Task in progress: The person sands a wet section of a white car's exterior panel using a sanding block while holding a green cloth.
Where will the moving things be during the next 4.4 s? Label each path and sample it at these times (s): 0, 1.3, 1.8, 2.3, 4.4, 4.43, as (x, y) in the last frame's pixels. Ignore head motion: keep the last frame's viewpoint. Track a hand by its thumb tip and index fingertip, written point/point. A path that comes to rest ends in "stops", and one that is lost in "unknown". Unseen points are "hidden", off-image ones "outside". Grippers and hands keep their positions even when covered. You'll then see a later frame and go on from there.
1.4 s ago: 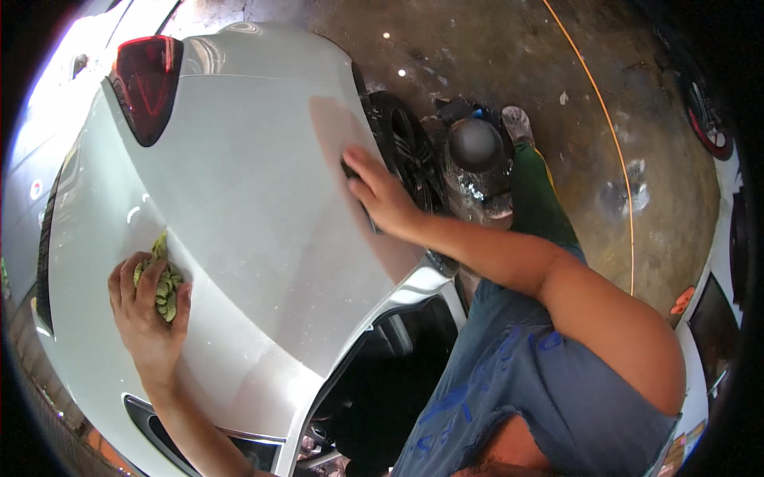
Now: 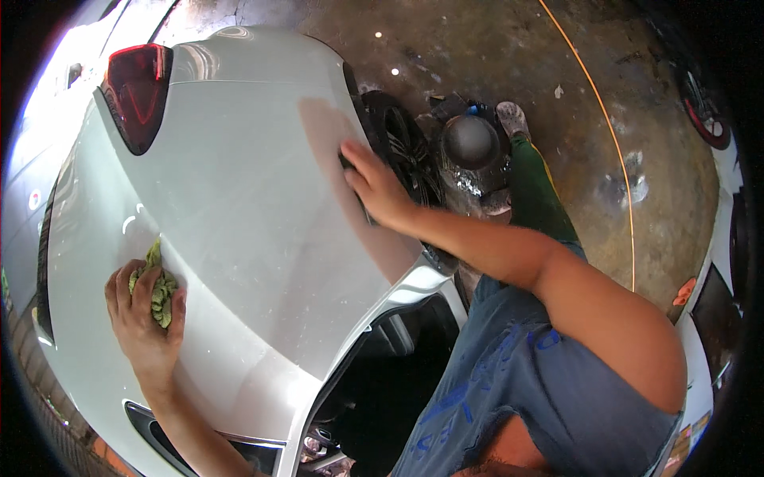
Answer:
black sanding block: (357, 187) (495, 139) (599, 62) (594, 57) (585, 108) (569, 78)
green cloth: (158, 290) (174, 235) (327, 93) hidden hidden hidden
left hand: (173, 288)/(152, 266) (192, 238)/(174, 210) (325, 109)/(326, 99) (397, 233)/(396, 228) (592, 114)/(564, 117) (581, 91)/(553, 100)
right hand: (351, 168)/(347, 141) (480, 114)/(473, 103) (588, 42)/(581, 34) (582, 38)/(574, 31) (582, 26)/(542, 34) (568, 11)/(535, 22)

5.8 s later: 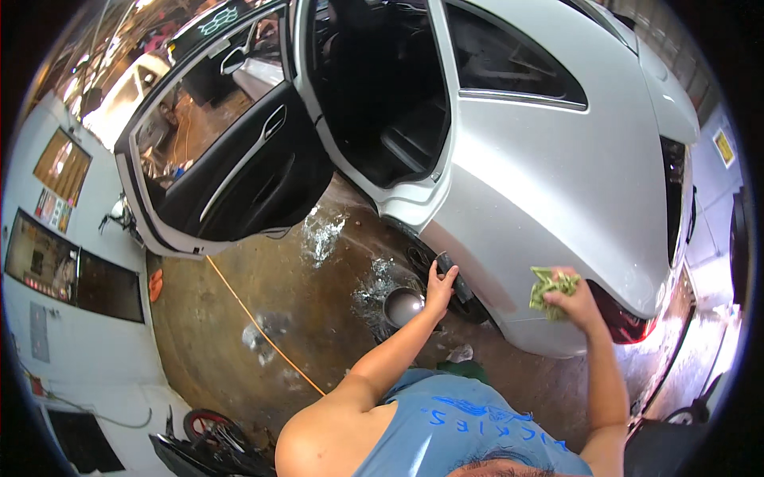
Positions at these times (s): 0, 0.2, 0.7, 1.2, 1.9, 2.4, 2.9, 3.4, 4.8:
black sanding block: (454, 277) (450, 272) (458, 254) (433, 238) (471, 259) (449, 242) (431, 229) (435, 232) (445, 244)
green cloth: (553, 290) (538, 216) (512, 174) (498, 173) stops
left hand: (455, 263)/(441, 260) (453, 257)/(429, 253) (453, 242)/(437, 243) (418, 224)/(411, 227) (460, 244)/(449, 245) (434, 227)/(425, 231) (421, 219)/(412, 223) (420, 219)/(413, 224) (434, 228)/(424, 230)
right hand: (547, 298)/(551, 277) (540, 234)/(535, 208) (522, 179)/(514, 172) (507, 176)/(501, 168) (510, 176)/(506, 165) (504, 177)/(501, 166) (503, 179)/(497, 171) (506, 176)/(500, 167) (507, 177)/(505, 167)

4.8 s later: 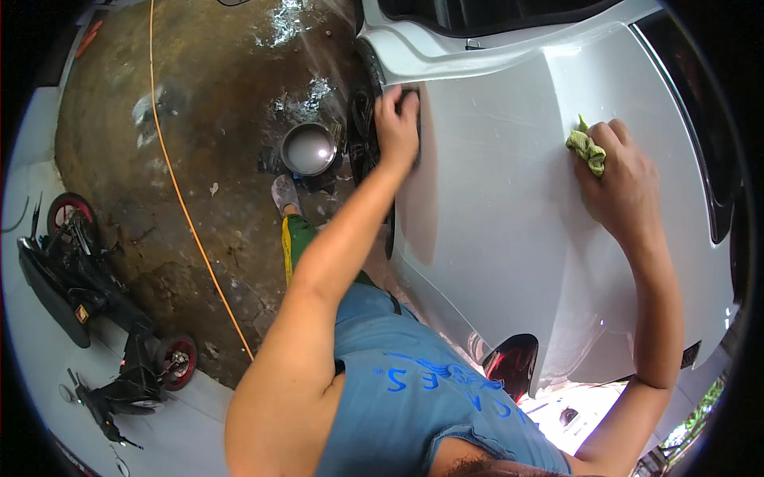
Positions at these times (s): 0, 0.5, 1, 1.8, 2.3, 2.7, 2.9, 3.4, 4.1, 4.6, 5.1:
black sanding block: (412, 128) (423, 167) (423, 181) (410, 115) (418, 151) (405, 102) (423, 170) (421, 162) (414, 125) (427, 154) (428, 179)
left hand: (416, 99)/(400, 90) (431, 143)/(415, 129) (429, 159)/(413, 143) (412, 88)/(398, 79) (422, 123)/(407, 111) (406, 80)/(392, 76) (428, 146)/(412, 132) (426, 135)/(410, 122) (417, 97)/(398, 86) (434, 127)/(414, 112) (434, 146)/(414, 132)

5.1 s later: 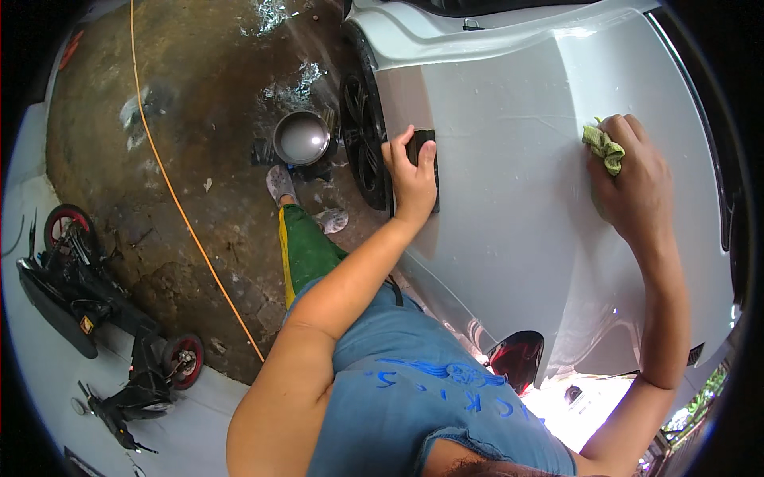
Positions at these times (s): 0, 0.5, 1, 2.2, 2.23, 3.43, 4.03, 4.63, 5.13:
black sanding block: (426, 169) (424, 155) (421, 169) (418, 127) (426, 151) (391, 93) (418, 164) (413, 159) (404, 146)
green cloth: (603, 147) (605, 146) (600, 139) (604, 133) (608, 137) (602, 123) (609, 134) stops
left hand: (431, 134)/(408, 120) (426, 118)/(403, 107) (426, 135)/(404, 122) (411, 82)/(390, 75) (423, 111)/(401, 100) (394, 69)/(378, 62) (421, 131)/(403, 118) (411, 120)/(394, 108) (401, 112)/(385, 101)
right hand: (598, 154)/(608, 138) (605, 150)/(608, 135) (607, 138)/(607, 124) (599, 132)/(610, 121) (600, 134)/(612, 124) (596, 123)/(608, 115) (602, 131)/(611, 123) stops

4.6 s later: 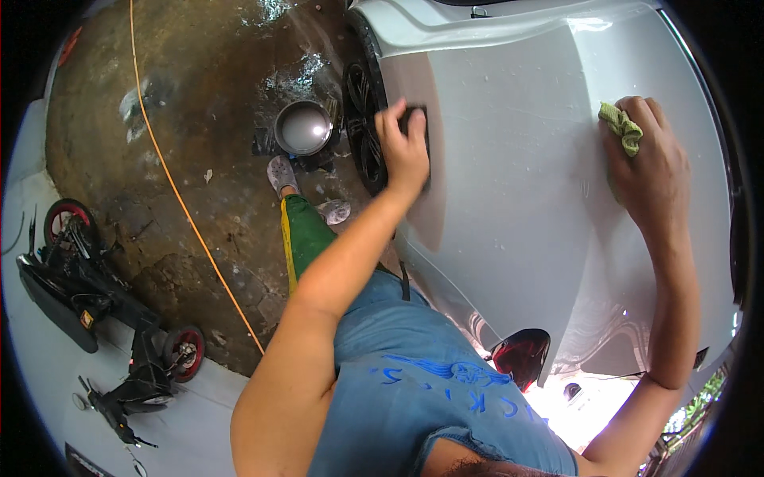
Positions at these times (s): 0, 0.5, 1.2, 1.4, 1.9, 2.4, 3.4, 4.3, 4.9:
black sanding block: (419, 148) (410, 135) (413, 103) (426, 165) (422, 138) (422, 121) (391, 63) (399, 73) (413, 110)
left hand: (418, 108)/(400, 96) (408, 100)/(391, 89) (413, 76)/(396, 68) (428, 125)/(409, 112) (422, 99)/(403, 87) (421, 83)/(402, 75) (395, 37)/(380, 36) (399, 51)/(382, 48) (410, 83)/(395, 76)

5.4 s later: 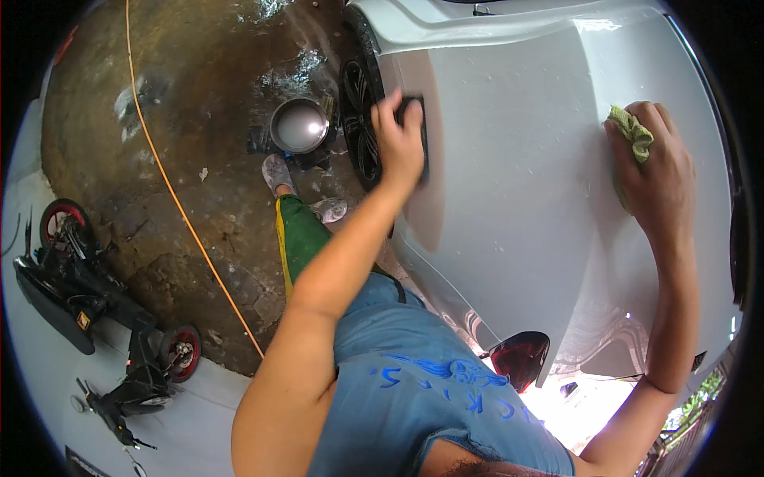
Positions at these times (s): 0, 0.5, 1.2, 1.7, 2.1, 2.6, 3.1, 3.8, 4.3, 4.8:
black sanding block: (417, 138) (426, 153) (396, 67) (390, 65) (402, 78) (397, 68) (402, 72) (234, 239) (248, 247) (261, 225)
green cloth: (633, 132) (632, 132) (626, 120) (623, 118) (626, 120) (627, 115) (632, 113) (503, 152) (304, 155) hidden
left hand: (415, 105)/(396, 92) (428, 111)/(407, 96) (398, 37)/(381, 35) (397, 42)/(379, 36) (408, 51)/(386, 45) (406, 41)/(384, 35) (408, 39)/(387, 33) (215, 220)/(223, 217) (232, 232)/(243, 230) (247, 213)/(255, 211)
right hand: (617, 122)/(632, 121) (619, 122)/(633, 123) (614, 115)/(629, 115) (613, 116)/(629, 117) (616, 119)/(631, 117) (614, 115)/(629, 109) (615, 108)/(627, 103) (475, 131)/(493, 111) (304, 162)/(304, 148) (307, 132)/(310, 123)

